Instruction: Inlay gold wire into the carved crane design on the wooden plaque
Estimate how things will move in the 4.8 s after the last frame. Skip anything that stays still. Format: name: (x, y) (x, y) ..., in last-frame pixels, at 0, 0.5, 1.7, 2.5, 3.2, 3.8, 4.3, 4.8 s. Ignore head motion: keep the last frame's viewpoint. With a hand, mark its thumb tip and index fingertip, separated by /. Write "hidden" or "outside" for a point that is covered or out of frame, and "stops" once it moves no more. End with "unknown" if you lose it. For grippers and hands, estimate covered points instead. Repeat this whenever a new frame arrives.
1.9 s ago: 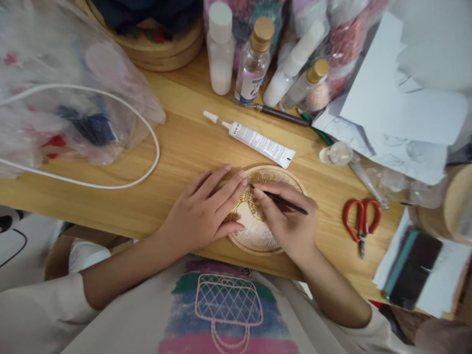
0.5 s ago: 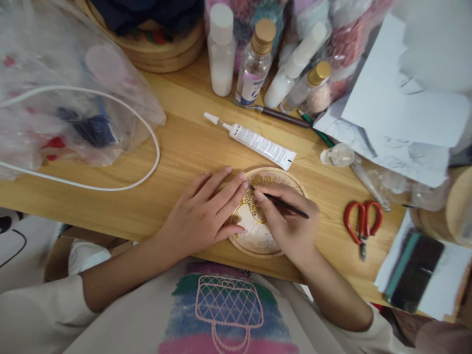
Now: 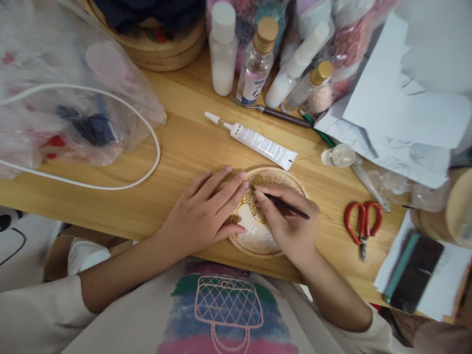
black tweezers: (282, 203) (282, 202) (278, 203) (296, 201) (336, 187) (325, 187) (324, 196) (288, 206)
left hand: (245, 223)/(246, 184) (245, 223)/(246, 184) (244, 222)/(246, 184) (241, 213)/(247, 180) (240, 214)/(243, 178) (237, 215)/(245, 180) (239, 220)/(246, 182) (240, 220)/(246, 183)
right hand: (258, 196)/(253, 193) (258, 196)/(253, 193) (258, 197)/(252, 194) (273, 192)/(269, 187) (314, 174)/(311, 172) (303, 173)/(299, 173) (297, 182)/(298, 179) (266, 198)/(261, 195)

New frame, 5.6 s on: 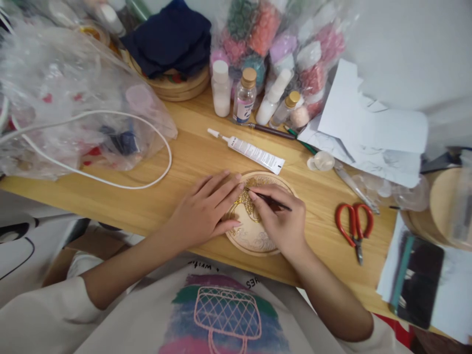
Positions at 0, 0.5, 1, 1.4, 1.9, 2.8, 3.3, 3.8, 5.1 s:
black tweezers: (268, 199) (268, 199) (269, 199) (269, 198) (269, 198) (269, 198) (272, 198) (269, 199) (278, 196)
right hand: (252, 195)/(246, 193) (252, 195)/(247, 193) (253, 194)/(247, 192) (252, 194)/(247, 192) (252, 194)/(247, 192) (252, 194)/(246, 192) (253, 194)/(249, 191) (251, 196)/(244, 191) (258, 191)/(256, 186)

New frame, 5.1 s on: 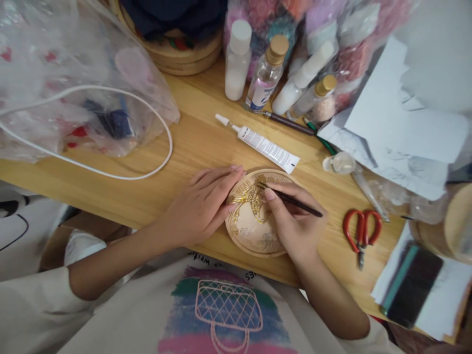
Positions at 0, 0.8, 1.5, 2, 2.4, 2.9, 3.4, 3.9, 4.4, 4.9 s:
black tweezers: (290, 200) (292, 191) (279, 208) (278, 211) stops
round wooden plaque with crane design: (264, 212) (261, 227) (259, 238) stops
left hand: (235, 205)/(248, 172) (226, 207)/(247, 188) (238, 234)/(241, 201) (240, 236)/(241, 205) (241, 236)/(241, 206) (241, 236)/(240, 207) (241, 235)/(240, 207) (242, 236)/(241, 206) (243, 236)/(241, 204) (238, 231)/(240, 201)
right hand: (267, 192)/(267, 186) (267, 188)/(265, 187) (259, 205)/(254, 204) (255, 208)/(250, 206) (255, 208)/(249, 207) (253, 211)/(246, 210) (254, 212)/(248, 211) (254, 209)/(250, 208) (253, 212)/(249, 209) (253, 212)/(247, 210)

